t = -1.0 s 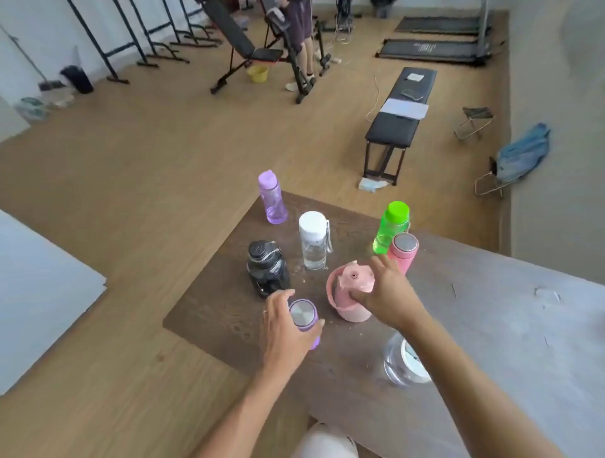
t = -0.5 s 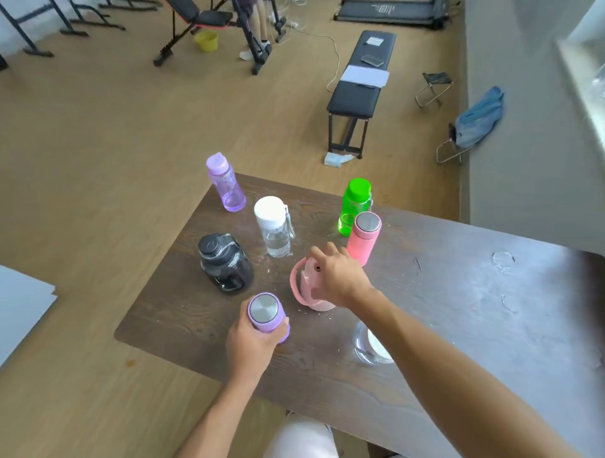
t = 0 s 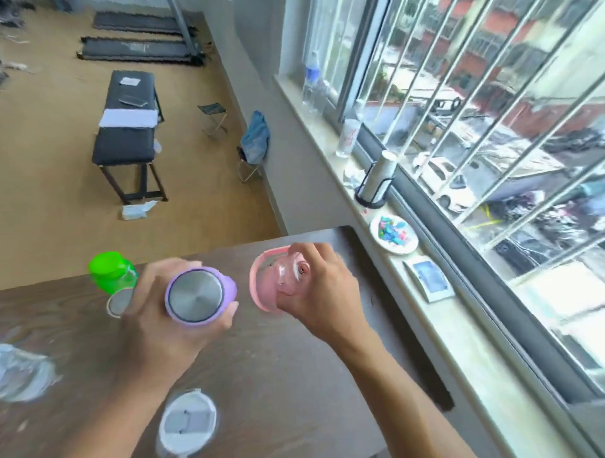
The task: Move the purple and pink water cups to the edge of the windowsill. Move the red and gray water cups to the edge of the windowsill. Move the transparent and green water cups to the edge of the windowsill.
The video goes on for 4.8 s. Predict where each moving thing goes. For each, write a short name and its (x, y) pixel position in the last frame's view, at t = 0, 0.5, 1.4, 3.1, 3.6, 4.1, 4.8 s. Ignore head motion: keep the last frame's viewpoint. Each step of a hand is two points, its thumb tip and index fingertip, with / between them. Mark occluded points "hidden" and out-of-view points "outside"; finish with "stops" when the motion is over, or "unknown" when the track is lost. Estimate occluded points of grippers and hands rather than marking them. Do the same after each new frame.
purple thermos with steel cap: (200, 295) (341, 241) (349, 235) stops
pink jug with handle: (280, 280) (369, 282) (375, 294) stops
coral red thermos with steel cap: (121, 303) (121, 303) (121, 303) (426, 332) (418, 330) hidden hidden
wide clear cup with gray lid: (186, 425) (186, 425) (186, 425) (435, 390) (431, 384) hidden hidden
transparent bottle with white cap: (24, 373) (24, 373) (24, 373) (24, 373) (24, 373) (24, 373) outside
green plastic bottle: (113, 272) (113, 272) (113, 272) (113, 272) (113, 272) (113, 272) (124, 283)
left hand: (231, 309)/(198, 273) (347, 248)/(341, 225) (311, 247)/(306, 227) (435, 350)/(433, 321) (424, 347)/(411, 314) (148, 342)/(107, 320) (18, 350)/outside
right hand: (277, 296)/(288, 255) (371, 278)/(381, 259) (330, 271)/(347, 253) (424, 381)/(458, 369) (419, 378)/(453, 367) (264, 295)/(295, 261) (106, 291)/(107, 255)

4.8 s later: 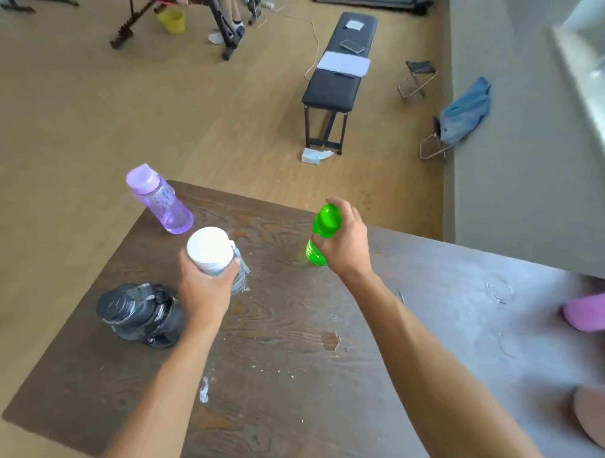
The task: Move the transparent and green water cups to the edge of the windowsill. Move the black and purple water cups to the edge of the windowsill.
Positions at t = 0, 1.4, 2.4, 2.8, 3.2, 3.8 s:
transparent bottle with white cap: (217, 259) (591, 309) stops
green plastic bottle: (323, 234) (586, 382) stops
large black water bottle: (142, 314) (142, 314) (167, 320) (158, 315) (318, 264) outside
translucent purple plastic bottle: (160, 199) (160, 199) (152, 201) (204, 210) (437, 293) outside
left hand: (242, 260)/(201, 246) (572, 298)/(566, 251) (171, 310)/(101, 290) (185, 306)/(128, 285) (364, 298)/(333, 240) outside
right hand: (314, 240)/(327, 203) outside (137, 220)/(134, 181) (188, 216)/(208, 177) (421, 303)/(502, 270) outside

